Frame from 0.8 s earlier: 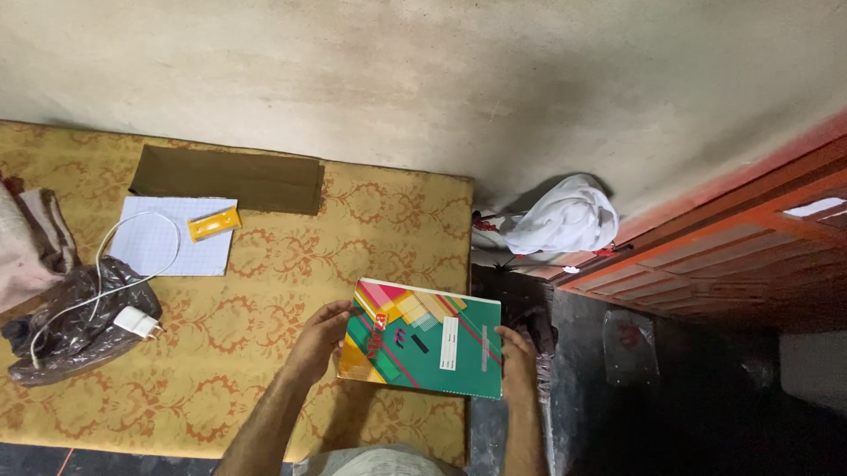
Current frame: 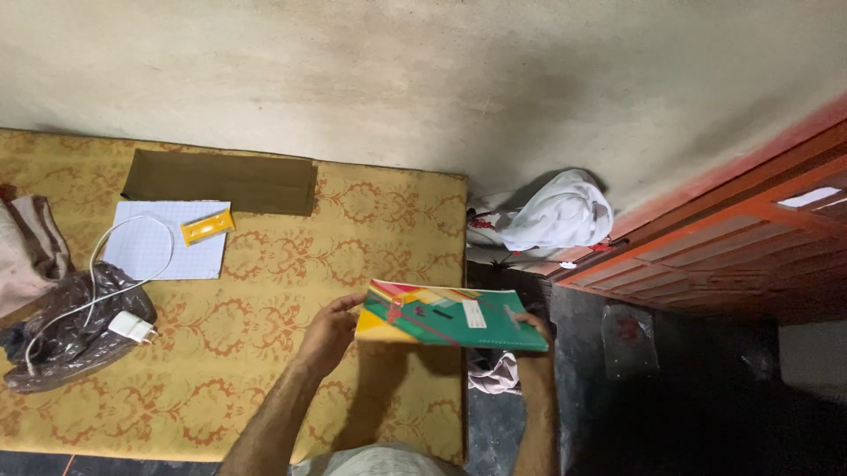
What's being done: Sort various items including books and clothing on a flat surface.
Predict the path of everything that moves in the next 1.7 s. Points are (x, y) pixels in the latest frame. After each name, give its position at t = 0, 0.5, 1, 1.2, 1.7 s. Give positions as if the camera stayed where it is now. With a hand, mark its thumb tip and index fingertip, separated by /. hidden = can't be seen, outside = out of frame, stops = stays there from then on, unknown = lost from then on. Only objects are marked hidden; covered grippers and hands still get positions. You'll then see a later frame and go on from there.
green notebook with colorful cover: (450, 316) (483, 301) (530, 309) (541, 323) (529, 334)
left hand: (354, 315)/(367, 297) (380, 299)/(386, 277) (389, 328)/(399, 318) (390, 327)/(400, 319) (417, 323)/(428, 314)
right hand: (508, 335)/(510, 319) (536, 326)/(543, 321) (580, 346)/(579, 338) (583, 358)/(576, 362) (557, 356)/(556, 360)

